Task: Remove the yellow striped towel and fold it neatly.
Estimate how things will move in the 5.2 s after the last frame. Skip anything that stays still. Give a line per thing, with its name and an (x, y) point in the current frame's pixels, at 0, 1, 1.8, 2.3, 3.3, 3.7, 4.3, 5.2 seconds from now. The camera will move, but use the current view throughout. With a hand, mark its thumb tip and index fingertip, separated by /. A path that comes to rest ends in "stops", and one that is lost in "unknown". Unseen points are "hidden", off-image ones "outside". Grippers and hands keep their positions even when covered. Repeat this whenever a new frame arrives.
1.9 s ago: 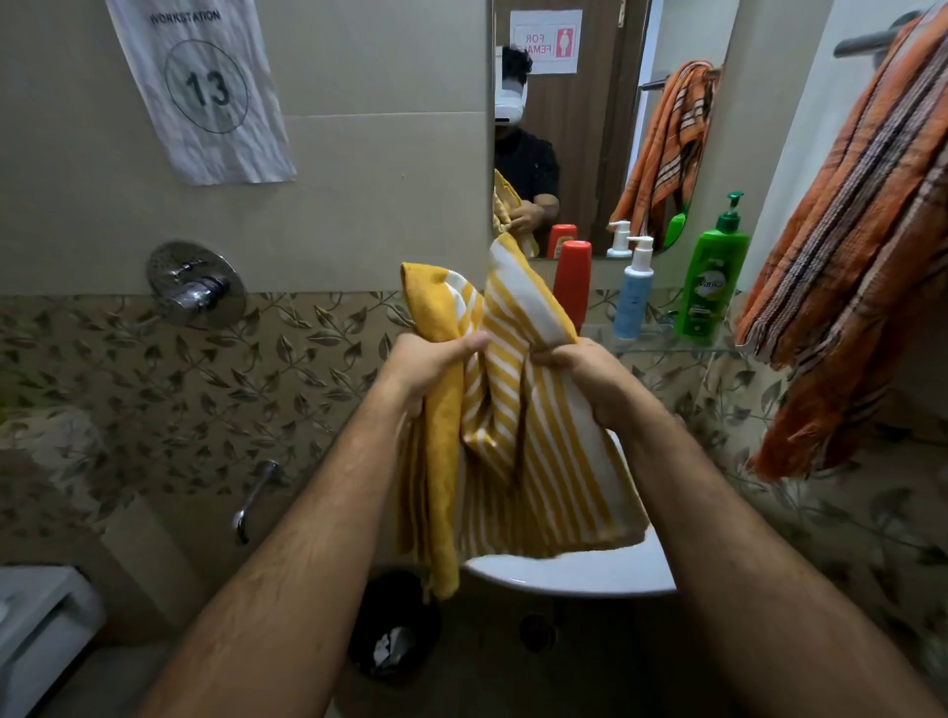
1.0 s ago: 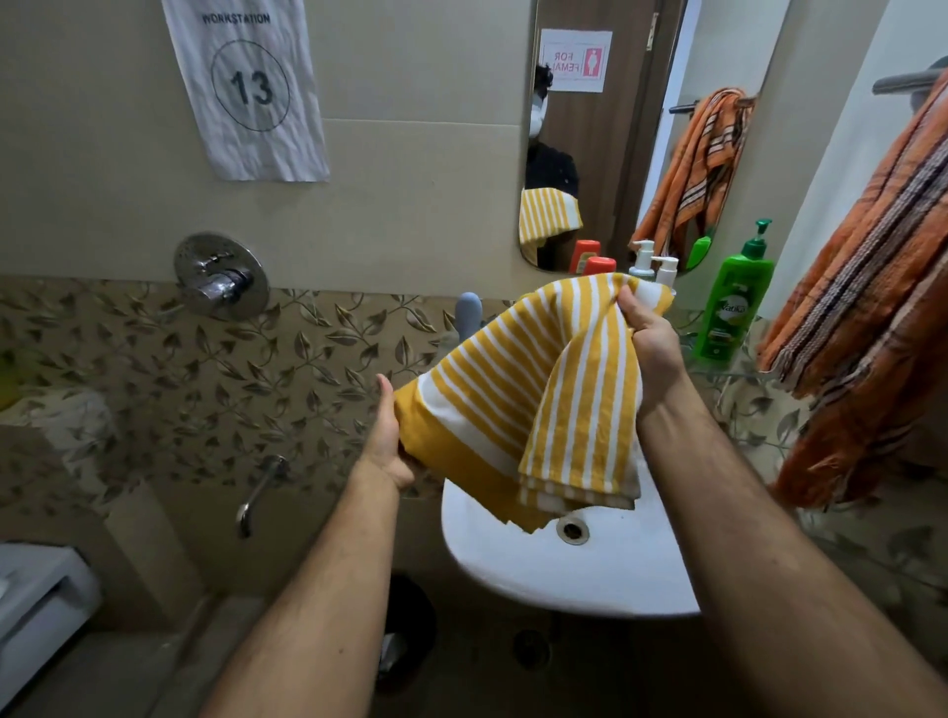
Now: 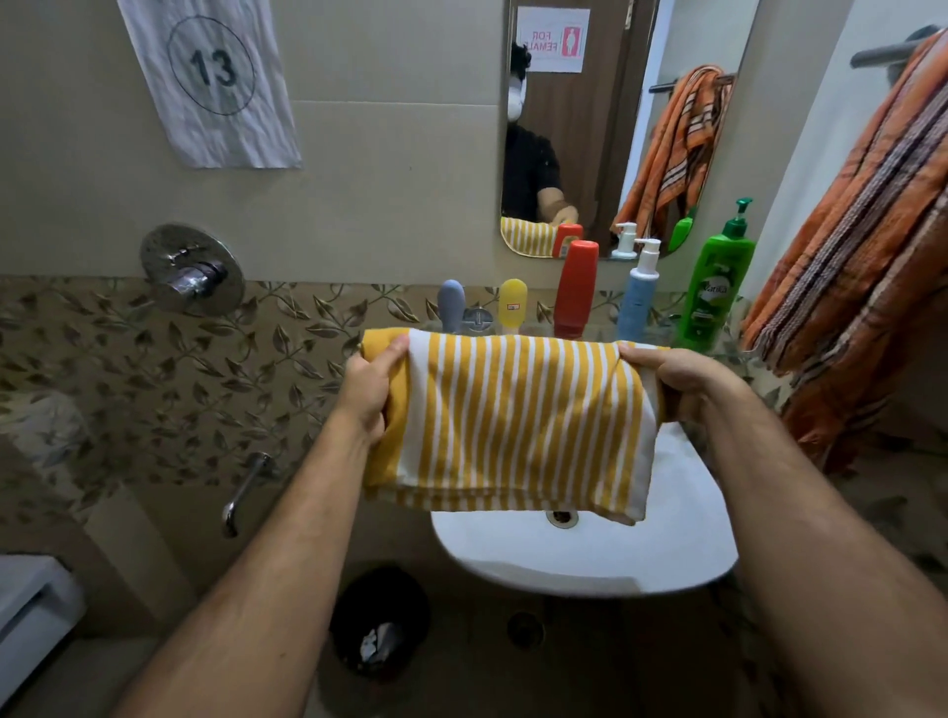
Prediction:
yellow and white striped towel: (511, 422) (503, 386) (496, 355) (490, 333) (521, 308) (520, 343) (521, 365) (544, 430)
left hand: (408, 331)/(398, 348) (384, 311)/(377, 331) (376, 305)/(358, 297) (368, 282)/(330, 256) (362, 258)/(345, 254) (367, 283)/(355, 279) (378, 341)/(361, 328) (546, 381)/(547, 356)
right hand: (611, 348)/(614, 360) (617, 315)/(621, 327) (630, 317)/(632, 316) (631, 291)/(635, 272) (694, 275)/(697, 250) (670, 274)/(674, 263) (606, 310)/(609, 300) (556, 334)/(553, 302)

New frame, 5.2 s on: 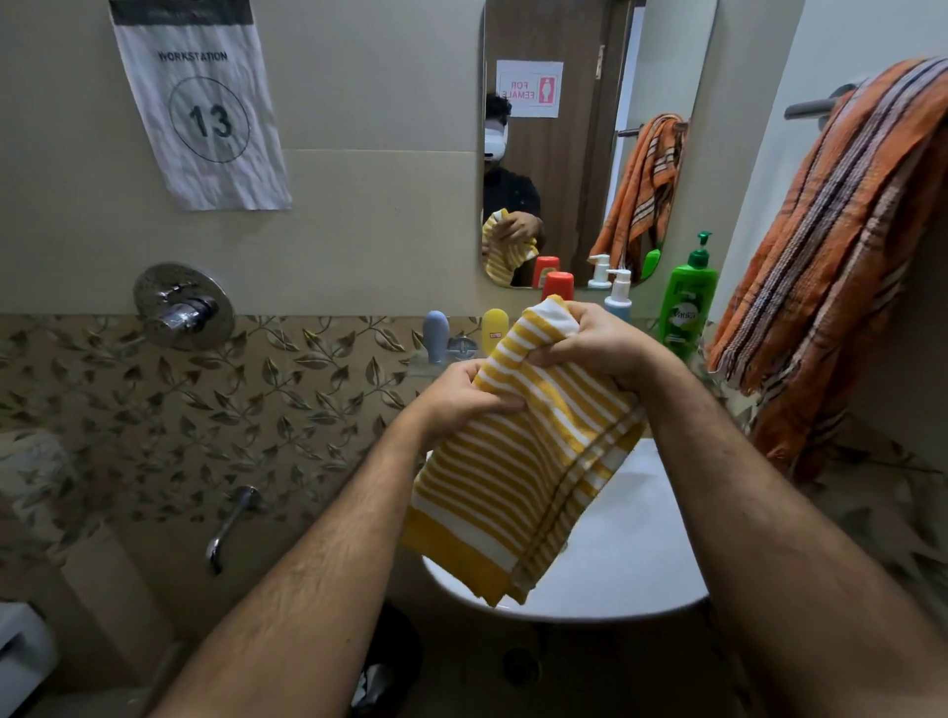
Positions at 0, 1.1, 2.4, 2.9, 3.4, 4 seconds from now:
yellow and white striped towel: (521, 452) (535, 437) (619, 394) (716, 353) (781, 286) outside
left hand: (523, 405)/(523, 382) (507, 387)/(468, 349) (584, 326)/(577, 321) (674, 297)/(671, 292) (737, 226)/(739, 220) (946, 58)/outside
right hand: (529, 360)/(527, 331) (544, 366)/(588, 320) (658, 328)/(651, 317) (761, 279)/(765, 266) (837, 220)/(848, 194) outside

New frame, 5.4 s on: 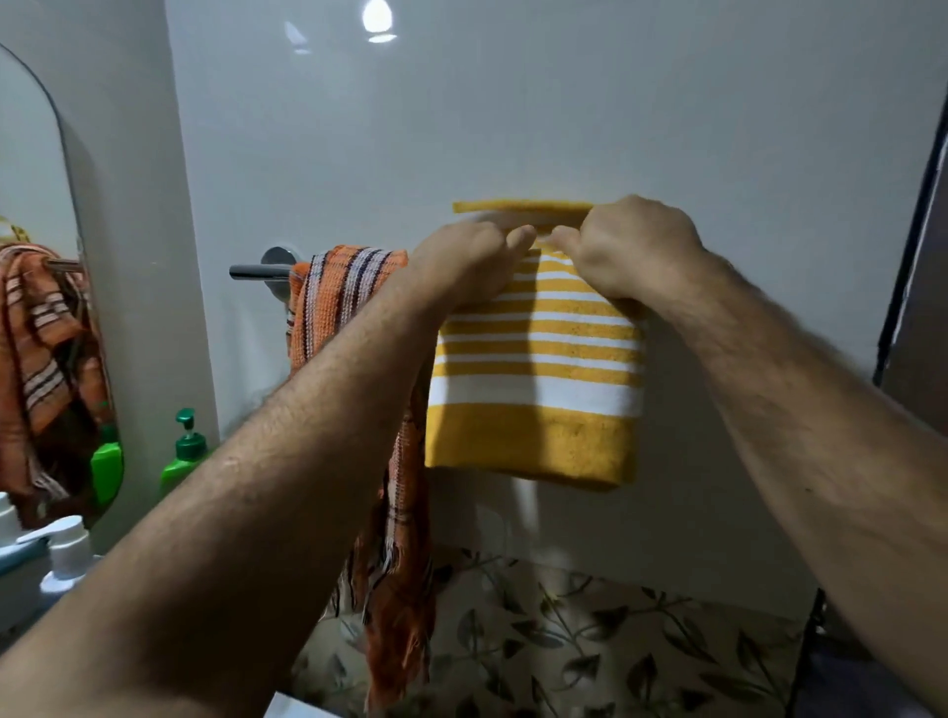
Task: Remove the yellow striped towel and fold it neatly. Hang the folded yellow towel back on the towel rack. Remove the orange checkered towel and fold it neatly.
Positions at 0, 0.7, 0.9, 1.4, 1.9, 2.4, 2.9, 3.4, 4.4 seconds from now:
yellow and white striped towel: (536, 355) (524, 365) (534, 367) (549, 358) (560, 362) (558, 361) (567, 362) stops
orange checkered towel: (378, 437) (378, 437) (378, 437) (378, 437) (378, 437) (378, 437) (378, 437) (314, 472) (451, 635)
left hand: (525, 225)/(507, 239) (537, 231)/(522, 280) (546, 216)/(527, 281) (486, 282)/(453, 289) (537, 300)/(482, 302) (516, 331)/(470, 349) (386, 309)/(349, 289) (344, 304)/(335, 306) (354, 340)/(320, 361)
right hand: (561, 222)/(593, 242) (508, 239)/(549, 288) (503, 256)/(548, 300) (622, 299)/(664, 318) (592, 293)/(612, 307) (582, 335)/(649, 316) (490, 287)/(497, 295) (371, 296)/(396, 288) (283, 460)/(289, 431)

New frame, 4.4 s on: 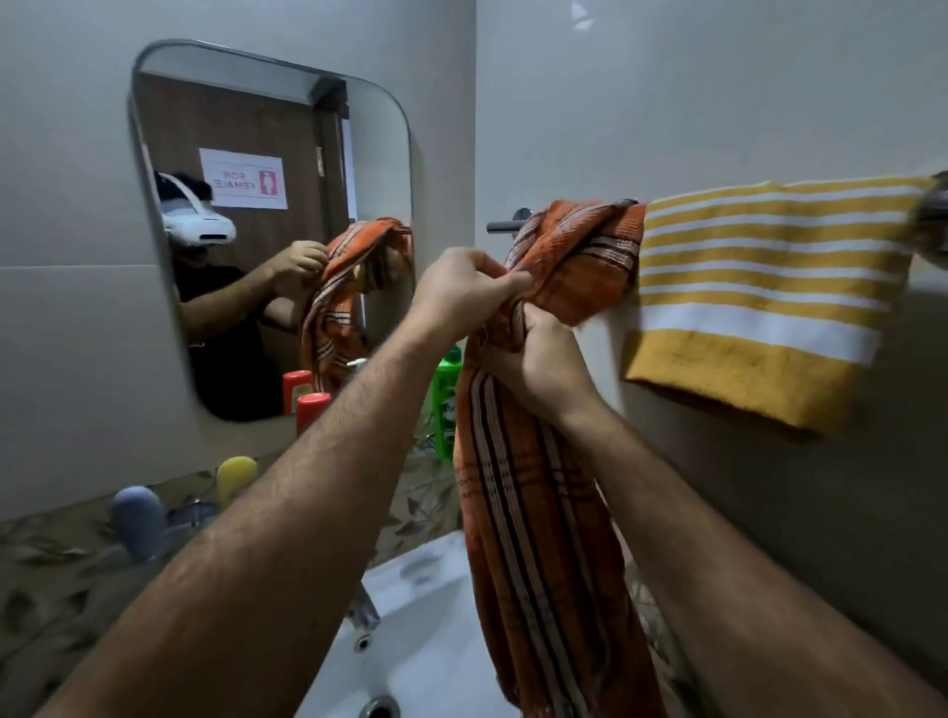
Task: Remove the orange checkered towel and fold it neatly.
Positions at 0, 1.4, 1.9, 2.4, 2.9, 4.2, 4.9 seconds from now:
orange checkered towel: (541, 474) outside outside outside outside outside outside
left hand: (536, 269)/(513, 284) (200, 476)/(176, 568) (199, 452)/(228, 495) (117, 435)/(157, 467) (196, 400)/(204, 437) outside (152, 714)/outside
right hand: (473, 344)/(483, 329) (237, 639)/(257, 589) (248, 469)/(236, 509) (346, 554)/(361, 559) (299, 506)/(309, 504) (133, 678)/(168, 654) (145, 709)/(206, 703)

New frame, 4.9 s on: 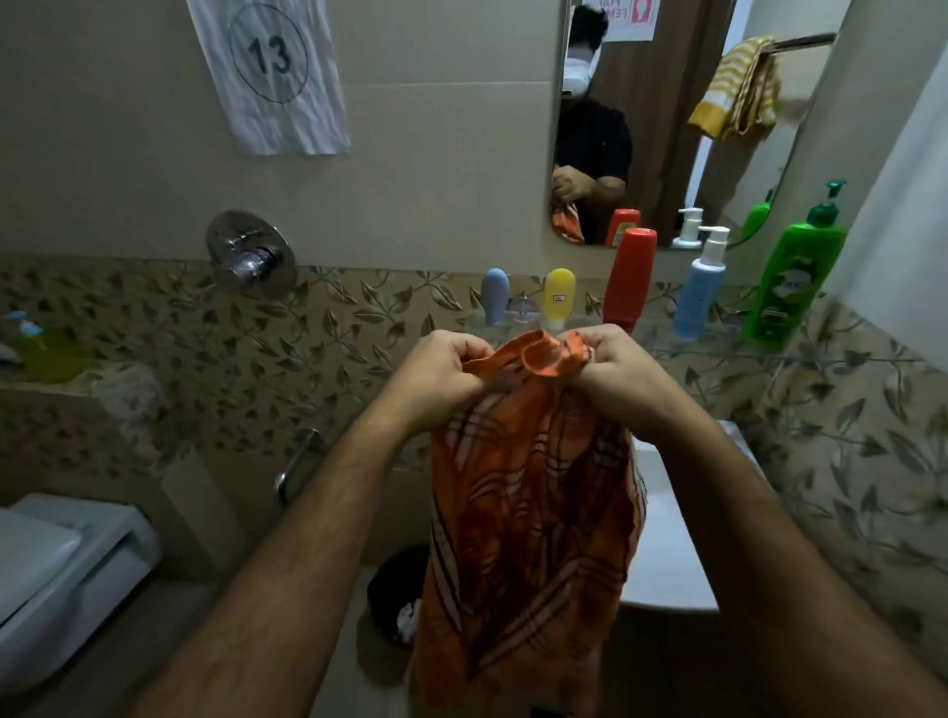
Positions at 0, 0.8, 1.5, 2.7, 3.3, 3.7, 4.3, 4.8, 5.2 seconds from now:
orange checkered towel: (526, 526) (524, 561) (542, 585) (612, 571) (608, 570) (596, 556) (581, 533) (600, 550) (606, 555)
left hand: (521, 372)/(503, 386) (526, 435)/(510, 433) (527, 442)/(530, 441) (527, 440)/(544, 438) (425, 437)/(430, 478) (384, 441)/(392, 467) (381, 419)/(392, 450) (529, 431)/(532, 435) (532, 430)/(554, 431)
right hand: (528, 357)/(548, 382) (541, 421)/(535, 429) (527, 459)/(543, 467) (598, 438)/(610, 455) (638, 418)/(634, 386) (632, 419)/(643, 421) (646, 360)/(650, 363) (577, 414)/(572, 426) (595, 418)/(600, 424)

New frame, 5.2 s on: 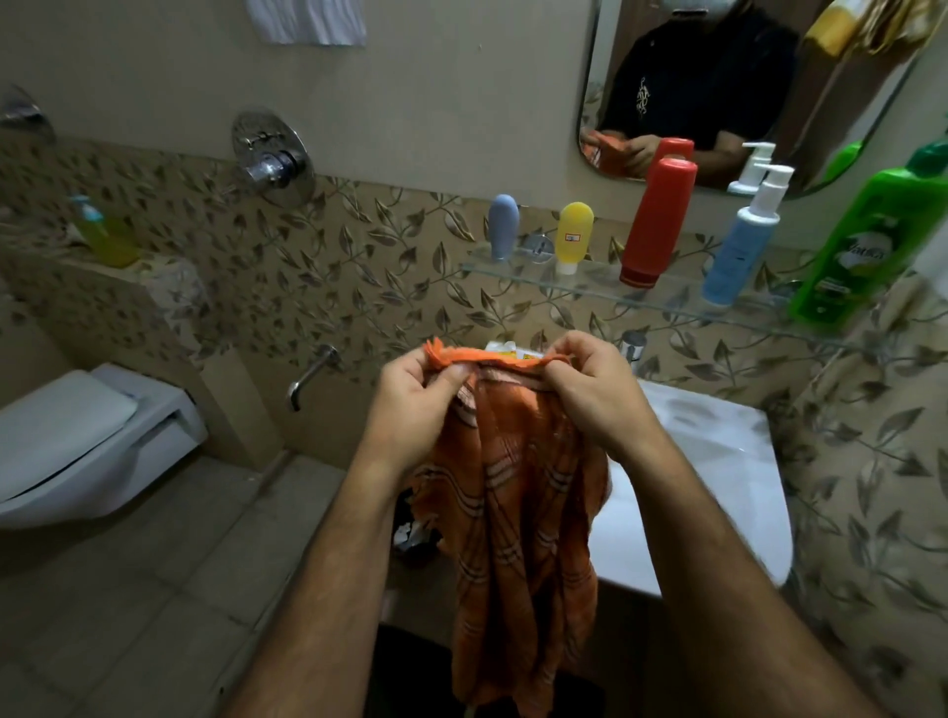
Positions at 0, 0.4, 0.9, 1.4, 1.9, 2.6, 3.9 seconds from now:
orange checkered towel: (512, 511) (465, 495) (395, 494) (376, 523) (376, 515) (402, 491) (414, 496)
left hand: (466, 367)/(481, 371) (416, 305)/(421, 311) (309, 312)/(316, 327) (372, 400)/(378, 349) (355, 363)/(368, 357) (379, 343)/(388, 335) (389, 342)/(394, 347)
right hand: (544, 368)/(546, 375) (568, 399)/(575, 399) (496, 420)/(496, 428) (400, 367)/(403, 391) (415, 399)/(430, 411) (441, 374)/(450, 384) (448, 388)/(460, 396)

